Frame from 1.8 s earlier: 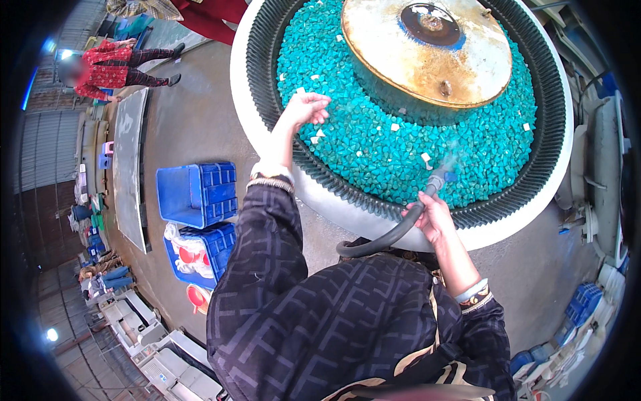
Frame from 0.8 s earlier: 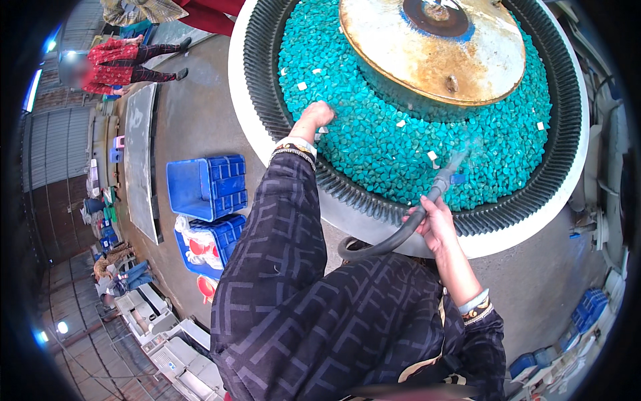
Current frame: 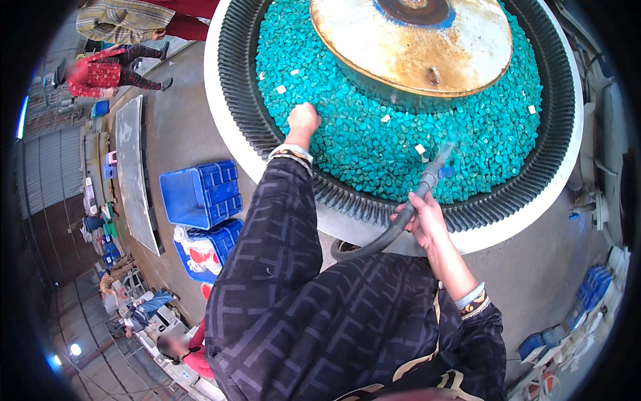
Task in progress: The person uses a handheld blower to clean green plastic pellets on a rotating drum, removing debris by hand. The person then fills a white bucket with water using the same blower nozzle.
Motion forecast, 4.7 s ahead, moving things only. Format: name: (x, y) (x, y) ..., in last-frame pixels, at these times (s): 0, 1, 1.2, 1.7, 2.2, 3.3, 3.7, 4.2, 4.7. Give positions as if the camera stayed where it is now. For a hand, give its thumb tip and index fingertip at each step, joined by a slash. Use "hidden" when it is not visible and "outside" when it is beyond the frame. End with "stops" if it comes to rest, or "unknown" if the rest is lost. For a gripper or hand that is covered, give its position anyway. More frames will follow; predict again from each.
left hand: (314, 112)/(310, 113) (292, 129)/(299, 128) (300, 132)/(302, 127) (308, 127)/(300, 125) (309, 121)/(304, 123) (313, 134)/(312, 134) (331, 152)/(326, 148) (336, 150)/(334, 154) (341, 132)/(344, 135)

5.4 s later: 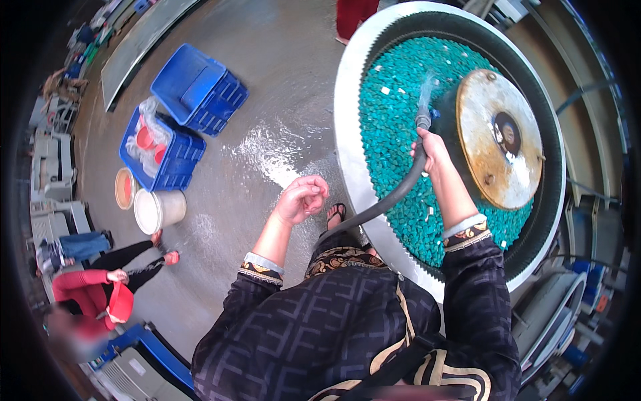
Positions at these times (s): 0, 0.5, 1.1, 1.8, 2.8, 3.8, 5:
grey hose with blue-valve nozzle: (423, 125) (429, 124) (444, 189) (524, 258) (509, 260) (516, 261) (522, 285)
left hand: (318, 187)/(324, 192) (293, 207)/(297, 210) (306, 232)/(311, 232) (358, 286)/(363, 286) (540, 285)/(534, 293) (511, 298)/(508, 279) (514, 302)/(508, 298)
right hand: (419, 128)/(415, 134) (431, 124)/(428, 131) (451, 193)/(442, 196) (524, 257)/(519, 260) (508, 261)/(502, 257) (508, 252)/(501, 252) (530, 256)/(526, 251)

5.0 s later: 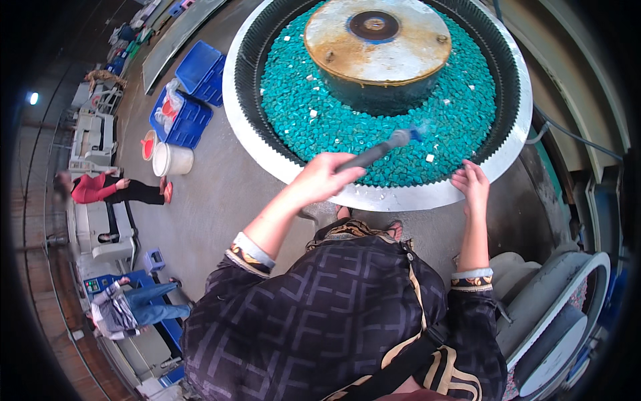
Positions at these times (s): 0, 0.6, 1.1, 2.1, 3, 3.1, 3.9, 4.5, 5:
grey hose with blue-valve nozzle: (381, 149) (286, 136) (366, 163) (327, 117) (228, 35) (228, 36) (234, 37) (233, 78) (251, 131)
left hand: (360, 172)/(359, 172) (270, 153)/(269, 158) (332, 188)/(335, 182) (308, 142)/(307, 143) (218, 47)/(225, 51) (218, 47)/(225, 51) (222, 51)/(226, 59) (226, 81)/(228, 85) (249, 144)/(250, 140)
right hand: (469, 165)/(463, 161) (492, 178)/(488, 175) (492, 169)/(490, 165) (493, 216)/(491, 216) (476, 230)/(478, 228) (477, 227)/(479, 226) (470, 228)/(474, 226) (467, 230)/(470, 228) (471, 212)/(474, 210)

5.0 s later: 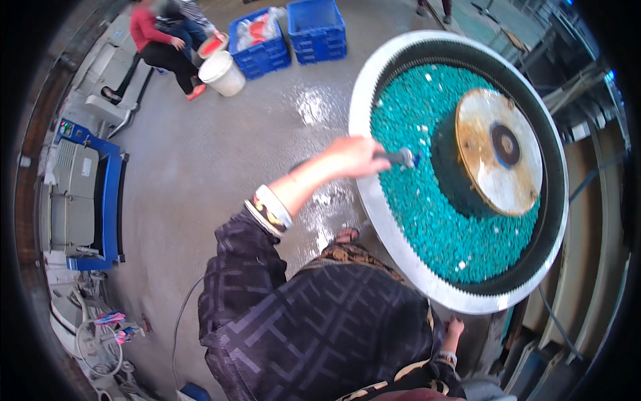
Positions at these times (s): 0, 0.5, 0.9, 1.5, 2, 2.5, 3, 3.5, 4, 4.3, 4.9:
grey hose with blue-valve nozzle: (393, 157) (426, 236) (437, 260) (426, 242) (419, 252) (425, 254) (416, 254) (381, 241) (378, 243) (413, 263) (418, 263)
left hand: (384, 168)/(380, 161) (411, 246)/(406, 237) (423, 269)/(422, 257) (404, 263)/(403, 250) (386, 286)/(381, 272) (362, 281)/(359, 267) (344, 278)/(342, 263) (349, 283)/(350, 270) (347, 280)/(345, 268) (345, 284)/(345, 269) (363, 287)/(372, 270)
right hand: (453, 316)/(454, 315) (506, 281)/(507, 279) (473, 232)/(465, 233) (451, 223)/(444, 224) (449, 223)/(442, 225) (469, 228)/(461, 234) (462, 228)/(455, 236) (463, 235)/(457, 248) (462, 232)/(455, 244) (463, 236)/(459, 245) (460, 245)/(458, 242)

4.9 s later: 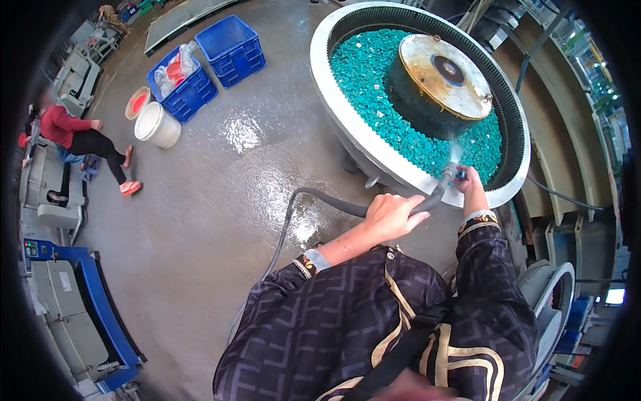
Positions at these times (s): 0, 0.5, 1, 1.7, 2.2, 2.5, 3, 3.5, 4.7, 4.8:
grey hose with blue-valve nozzle: (441, 188) (445, 171) (413, 152) (416, 150) (416, 148) (416, 147) (423, 159) (468, 164) (499, 145) (498, 146)
left hand: (426, 216)/(421, 200) (431, 195)/(427, 185) (403, 186)/(394, 175) (408, 179)/(398, 169) (409, 177)/(399, 168) (408, 178)/(398, 170) (414, 189)/(404, 180) (448, 181)/(444, 170) (484, 167)/(479, 156) (485, 168)/(479, 157)
right hand: (459, 165)/(455, 164) (448, 162)/(453, 165) (390, 130)/(379, 142) (422, 152)/(422, 153) (418, 169)/(418, 170) (421, 170)/(420, 171) (417, 168)/(417, 169) (530, 207)/(529, 208) (541, 284)/(543, 283) (541, 256)/(543, 255)

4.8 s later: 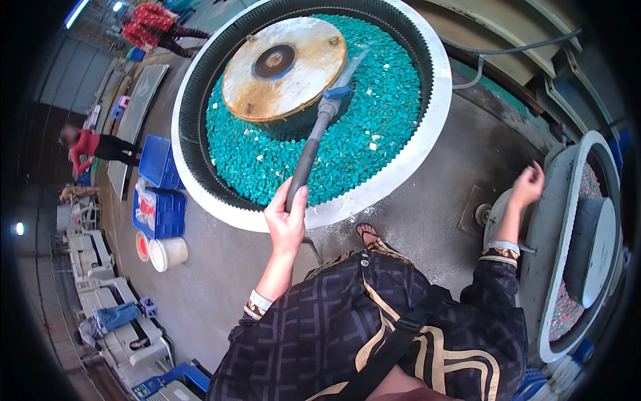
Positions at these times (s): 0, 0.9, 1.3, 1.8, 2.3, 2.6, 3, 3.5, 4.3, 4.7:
grey hose with blue-valve nozzle: (316, 135) (199, 161) (208, 188) (242, 199) (249, 197) (250, 206) (248, 210) (248, 226) (234, 225) (233, 225)
left hand: (304, 191)/(297, 178) (201, 184)/(199, 185) (201, 218)/(203, 218) (234, 238)/(231, 234) (235, 239)/(232, 234) (239, 249)/(235, 244) (236, 255)/(232, 251) (241, 273)/(236, 269) (234, 267)/(230, 263) (234, 267)/(228, 262)
right hand: (531, 167)/(535, 162) (489, 177)/(490, 177) (487, 125)/(491, 121) (370, 126)/(391, 119) (287, 176)/(294, 167) (367, 122)/(374, 113) (300, 160)/(312, 149) (356, 136)/(369, 128) (288, 163)/(288, 160) (297, 157)/(289, 161)

